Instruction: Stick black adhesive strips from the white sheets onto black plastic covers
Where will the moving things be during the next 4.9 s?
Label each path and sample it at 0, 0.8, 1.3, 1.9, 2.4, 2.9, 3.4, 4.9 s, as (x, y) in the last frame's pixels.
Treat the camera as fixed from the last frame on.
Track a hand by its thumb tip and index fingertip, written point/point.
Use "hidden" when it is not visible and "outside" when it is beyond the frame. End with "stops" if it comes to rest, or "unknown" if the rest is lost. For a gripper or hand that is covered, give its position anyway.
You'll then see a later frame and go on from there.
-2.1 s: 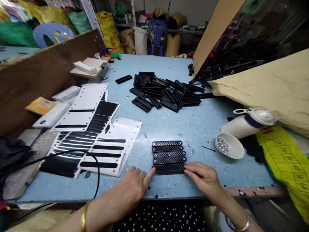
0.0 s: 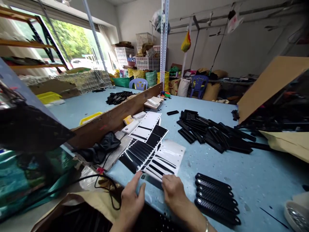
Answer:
white backing sheet: (163, 165) (165, 178) (168, 183) (166, 168) stops
black adhesive strip: (155, 174) (160, 192) (165, 190) (220, 191) (217, 220) (236, 220) (225, 213) (213, 208)
left hand: (144, 183)/(144, 173) (156, 193)/(157, 196) (161, 190)/(162, 194) (154, 175)/(148, 164) (210, 209)/(204, 217) (200, 200)/(195, 194) (199, 203)/(202, 200) (200, 204)/(204, 200)
right hand: (165, 185)/(160, 183) (161, 195)/(158, 188) (163, 188)/(160, 194) (211, 186)/(208, 182) (230, 228)/(224, 219) (246, 229)/(239, 222) (243, 223)/(237, 217) (223, 213)/(218, 209)

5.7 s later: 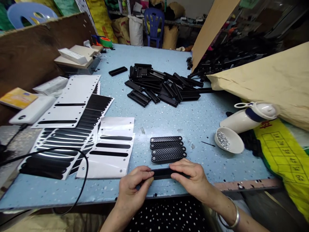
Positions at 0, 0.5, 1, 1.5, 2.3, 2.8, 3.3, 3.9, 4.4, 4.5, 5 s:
white backing sheet: (108, 155) (108, 155) (108, 155) (108, 155) (108, 155) (108, 155) (103, 162) (109, 184) (101, 199) (101, 198) (103, 165)
black adhesive strip: (165, 172) (166, 169) (165, 169) (176, 167) (174, 169) (172, 170) (168, 174) stops
black adhesive strip: (109, 154) (109, 154) (109, 154) (109, 154) (109, 154) (109, 154) (109, 154) (107, 189) (109, 180) (110, 179) (152, 140)
black plastic cover: (165, 174) (166, 170) (165, 169) (175, 167) (174, 170) (172, 171) (168, 176) stops
left hand: (151, 176)/(157, 176) (142, 181)/(145, 174) (137, 202)/(142, 200) (174, 175)/(179, 172) (171, 175)/(181, 171) (163, 187)/(170, 181) (50, 202)/(54, 191) (76, 213)/(90, 195) (77, 204)/(92, 188) (79, 202)/(93, 186) (72, 182)/(70, 169)
right hand: (173, 172)/(168, 168) (189, 175)/(184, 176) (175, 183)/(170, 181) (185, 176)/(183, 166) (186, 172)/(181, 168) (193, 173)/(187, 167) (114, 187)/(102, 186) (91, 201)/(87, 194) (86, 193)/(85, 189) (86, 190)/(87, 188) (138, 139)/(140, 132)

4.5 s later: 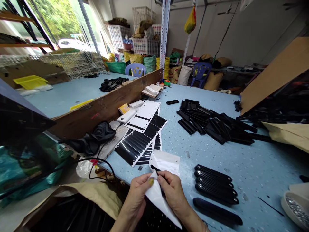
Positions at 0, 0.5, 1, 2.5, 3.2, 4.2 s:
white backing sheet: (158, 190) (158, 166) (161, 156) stops
black adhesive strip: (163, 179) (209, 161) (208, 231) (217, 190) (210, 190) (211, 189)
black plastic cover: (217, 194) (217, 194) (217, 194) (210, 189) (209, 192) (210, 192)
left hand: (158, 180)/(159, 176) (146, 166)/(144, 157) (208, 221)/outside (198, 180)/(200, 179) (197, 182)/(199, 180) (198, 181)/(203, 179)
right hand: (157, 175)/(153, 176) (210, 154)/(208, 150) outside/(211, 221) (236, 196)/(232, 192) (223, 194)/(220, 189) (222, 191)/(219, 187)

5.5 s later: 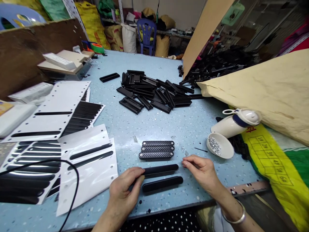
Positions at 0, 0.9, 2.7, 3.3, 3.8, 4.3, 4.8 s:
white backing sheet: (87, 168) (87, 168) (87, 168) (98, 223) (101, 218) (100, 231) (97, 175)
black adhesive strip: (160, 169) (170, 167) (156, 171) (159, 173) stops
black adhesive strip: (91, 162) (91, 162) (91, 162) (91, 162) (91, 162) (97, 207) (159, 154)
black plastic cover: (160, 171) (170, 168) (156, 173) (159, 175) stops
left hand: (141, 176)/(147, 173) (166, 171)/(174, 169) (116, 187)/(119, 177) outside outside/(89, 231) outside (55, 209)/(42, 196)
right hand: (185, 161)/(182, 162) (178, 171)/(174, 163) (170, 183)/(161, 182) (95, 226)/(88, 223) outside/(86, 229) (75, 231)/outside (142, 170)/(142, 162)

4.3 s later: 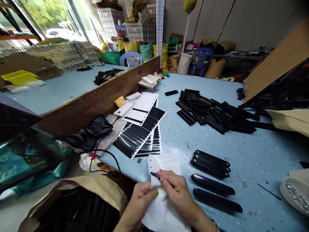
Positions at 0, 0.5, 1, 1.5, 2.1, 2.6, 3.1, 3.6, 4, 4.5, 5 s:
white backing sheet: (163, 192) (161, 155) stops
black adhesive strip: (158, 177) (216, 162) (203, 190) (225, 172) (212, 172) (206, 172) (205, 172) (204, 171) (204, 171) stops
left hand: (161, 191)/(164, 192) (150, 161)/(143, 151) (204, 177)/(197, 184) (194, 157)/(191, 153) (195, 162)/(196, 161) (195, 164)/(197, 164) (194, 164)/(197, 163) (195, 163)/(198, 161) (196, 162)/(202, 162) (197, 162)/(203, 163) (197, 162)/(201, 161)
right hand: (161, 178)/(154, 179) (214, 161)/(213, 156) (225, 201)/(221, 189) (239, 177)/(237, 176) (230, 174)/(227, 171) (222, 171)/(218, 168) (220, 171)/(216, 168) (219, 170)/(215, 168) (219, 169)/(215, 166) (219, 170)/(217, 165) (232, 176)/(229, 168)

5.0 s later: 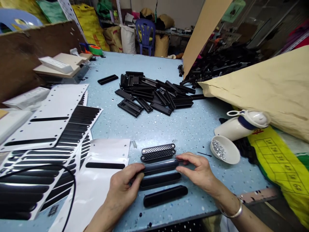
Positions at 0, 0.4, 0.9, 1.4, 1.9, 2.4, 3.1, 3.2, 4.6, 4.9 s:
white backing sheet: (95, 184) (95, 184) (95, 184) (95, 184) (95, 184) (95, 184) (95, 184) (95, 184) outside outside
black adhesive strip: (160, 166) (160, 166) (158, 165) (158, 165) (158, 166) (154, 169) (156, 168) (156, 169) (147, 196) (147, 196)
black plastic cover: (160, 168) (160, 167) (158, 166) (158, 166) (158, 168) (153, 171) (156, 172) (156, 171) (147, 199) (147, 199)
left hand: (140, 172)/(146, 167) (142, 172)/(145, 165) (142, 171)/(146, 165) (142, 170)/(146, 166) (141, 172)/(146, 166) (142, 174)/(146, 169) (142, 174)/(146, 168) (142, 174)/(146, 169) outside outside
right hand: (178, 166)/(175, 158) (172, 168)/(173, 160) (171, 166)/(174, 162) (170, 164)/(174, 163) (171, 158)/(175, 165) (161, 164)/(165, 166) unknown

